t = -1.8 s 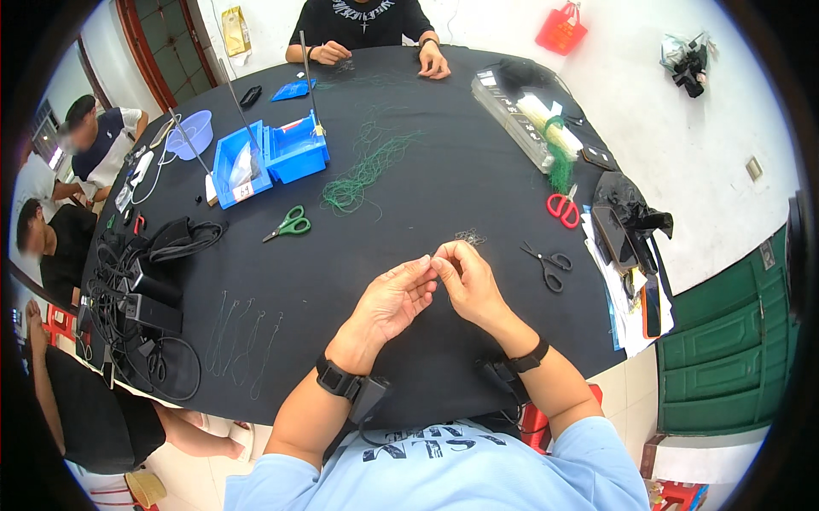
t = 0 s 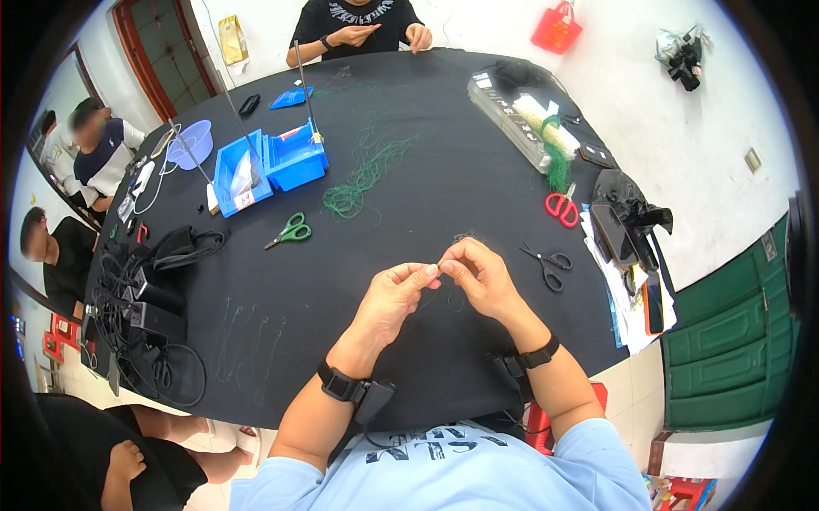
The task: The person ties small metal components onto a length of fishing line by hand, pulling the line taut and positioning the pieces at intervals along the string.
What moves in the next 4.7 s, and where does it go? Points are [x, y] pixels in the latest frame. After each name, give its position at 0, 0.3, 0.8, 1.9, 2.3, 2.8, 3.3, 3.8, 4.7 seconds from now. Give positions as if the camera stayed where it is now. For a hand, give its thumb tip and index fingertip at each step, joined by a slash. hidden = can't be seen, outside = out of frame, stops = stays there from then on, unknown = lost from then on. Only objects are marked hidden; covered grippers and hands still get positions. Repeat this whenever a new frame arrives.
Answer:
green fishing line piece: [445, 294] [443, 294] [440, 293] [435, 293] [436, 292] [449, 296] [446, 299] [447, 298] [431, 282]
small metal swivel: [439, 266] [439, 264] [436, 269] [440, 267] [440, 268] [446, 275] [446, 281] [446, 281] hidden
left hand: [432, 267]/[435, 271] [431, 268]/[436, 271] [431, 269]/[432, 270] [430, 268]/[435, 272] [432, 270]/[437, 273] [435, 277]/[441, 280] [435, 279]/[441, 282] [435, 279]/[439, 281] [419, 265]/[418, 269]
right hand: [444, 265]/[447, 264] [445, 262]/[443, 262] [440, 264]/[441, 270] [451, 260]/[447, 267] [452, 267]/[447, 269] [454, 280]/[455, 270] [454, 293]/[455, 285] [454, 291]/[458, 283] [434, 294]/[437, 329]

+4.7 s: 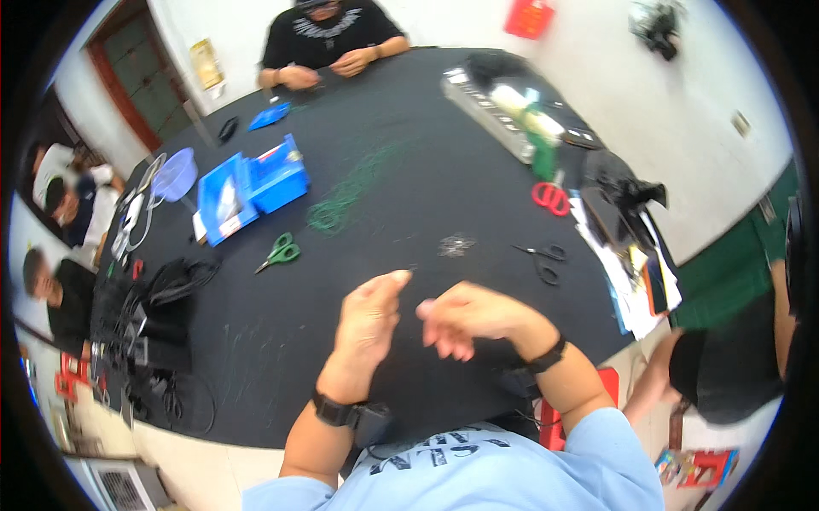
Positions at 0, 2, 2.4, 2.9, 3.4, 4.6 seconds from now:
green fishing line piece: [416, 291] [437, 312] [438, 321] [439, 324] [438, 323] [427, 314]
left hand: [401, 275]/[402, 279] [428, 300]/[426, 299] [430, 302]/[427, 302] [436, 308]/[433, 308] [435, 308]/[430, 305] [421, 290]/[420, 291]
right hand: [421, 303]/[429, 336] [441, 292]/[441, 290] [442, 297]/[447, 299] [442, 301]/[456, 305] [441, 305]/[455, 307] [435, 284]/[438, 288]

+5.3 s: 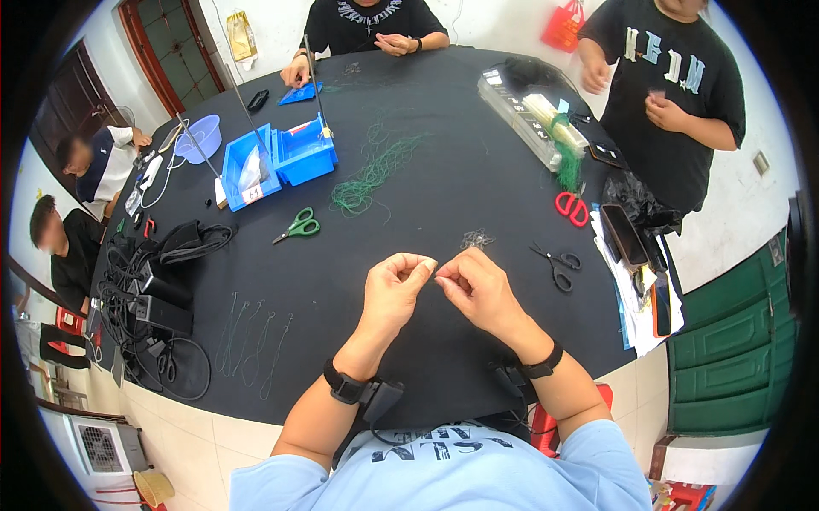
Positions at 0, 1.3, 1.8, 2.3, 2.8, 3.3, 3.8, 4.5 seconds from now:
left hand: [431, 262]/[432, 265] [433, 268]/[428, 265] [439, 263]/[436, 267] [445, 274]/[440, 271] [431, 266]/[428, 267] stops
right hand: [443, 281]/[448, 275] [442, 282]/[449, 278] [450, 266]/[454, 266] [455, 267]/[458, 260] [444, 281]/[448, 276] [441, 280]/[446, 275] [451, 267]/[455, 263] [441, 277]/[444, 275]

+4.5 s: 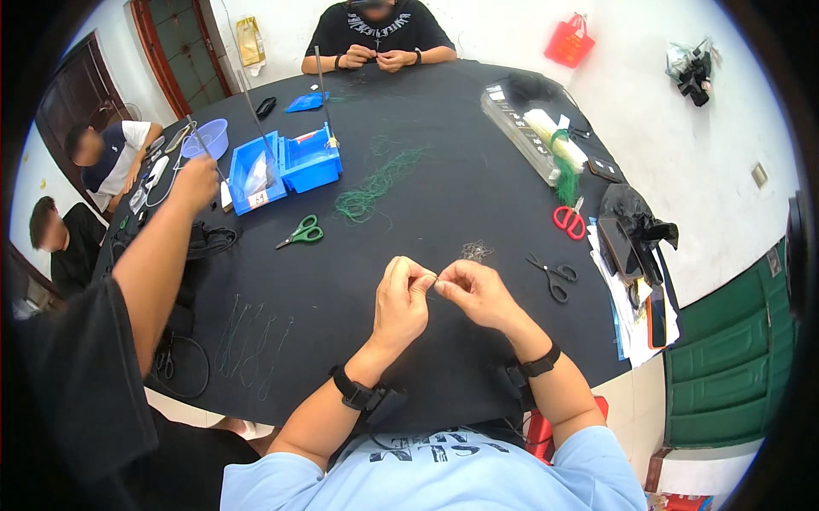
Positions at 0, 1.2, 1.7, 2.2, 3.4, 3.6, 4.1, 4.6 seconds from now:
green fishing line piece: [436, 281] [440, 273] [445, 273] [485, 242] [445, 251] [444, 264] [449, 296] [444, 286]
left hand: [428, 274]/[425, 278] [437, 272]/[438, 274] [439, 272]/[441, 275] [421, 261]/[423, 264] [336, 235]/[340, 238] [350, 240]/[363, 243] [439, 280]/[448, 284] [437, 278]/[446, 266]
right hand: [440, 286]/[443, 285] [444, 272]/[446, 272] [451, 273]/[450, 273] [558, 221]/[555, 221] [551, 247]/[548, 252] [533, 255]/[532, 258] [450, 301]/[449, 298] [448, 289]/[447, 282]

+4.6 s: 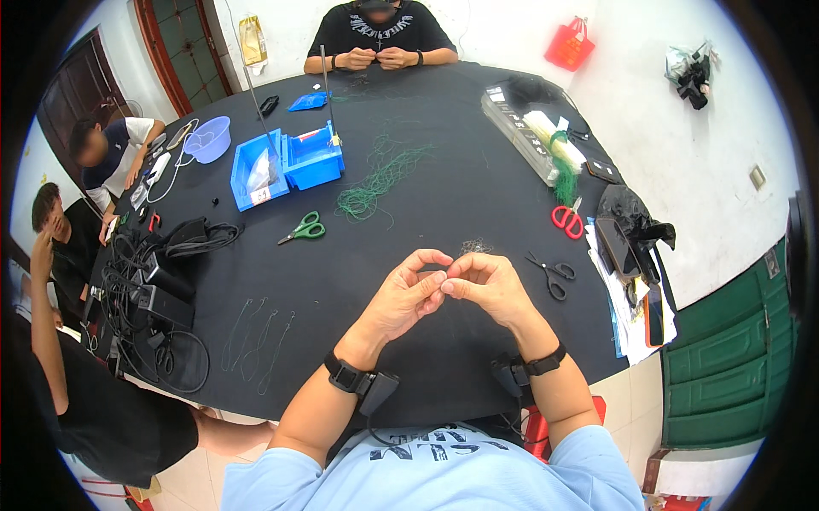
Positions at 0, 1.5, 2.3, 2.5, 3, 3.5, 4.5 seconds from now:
green fishing line piece: [445, 278] [325, 324] [229, 325] [219, 314] stops
left hand: [438, 273]/[447, 262] [314, 306]/[312, 304] [232, 306]/[229, 301] [223, 315]/[222, 302] [367, 245]/[363, 234] [425, 233]/[423, 233] [429, 233]/[427, 234]
right hand: [449, 284]/[447, 277] [442, 303]/[449, 295] [445, 299]/[451, 294] [446, 298]/[451, 293] [469, 257]/[468, 258] [523, 196]/[524, 195] [492, 170]/[501, 165]

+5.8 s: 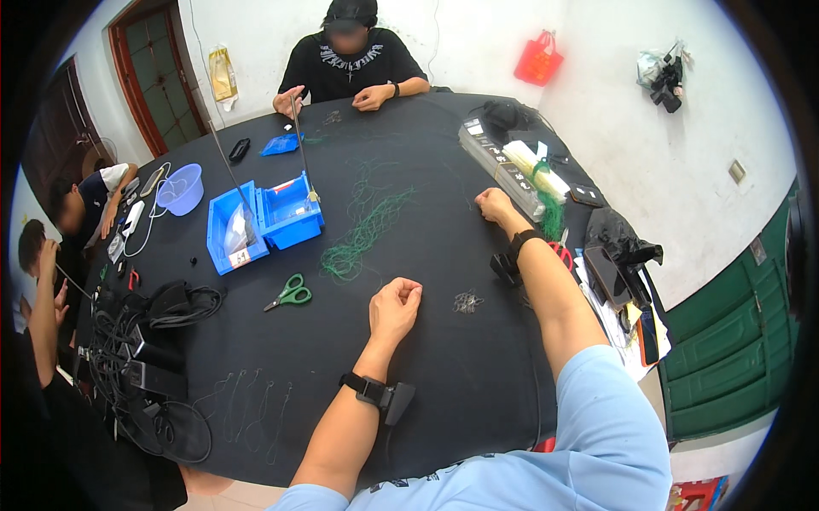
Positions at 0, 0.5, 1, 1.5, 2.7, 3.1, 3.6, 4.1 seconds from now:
green fishing line piece: [466, 194] [455, 209] [455, 281] [453, 319] [396, 307] [414, 305] [427, 294] [430, 296]
left hand: [421, 288]/[417, 288] [421, 287]/[419, 287] [441, 283]/[443, 271] [445, 319]/[448, 308] [362, 307]/[364, 304] [358, 308]/[361, 306] [410, 327]/[417, 324] [415, 328]/[420, 323]
right hand: [477, 198]/[479, 202] [459, 210]/[471, 212] [447, 276]/[457, 285] [453, 304]/[454, 314] [467, 289]/[472, 286] [454, 308]/[458, 304] [444, 306]/[434, 311] [433, 317]/[424, 321]

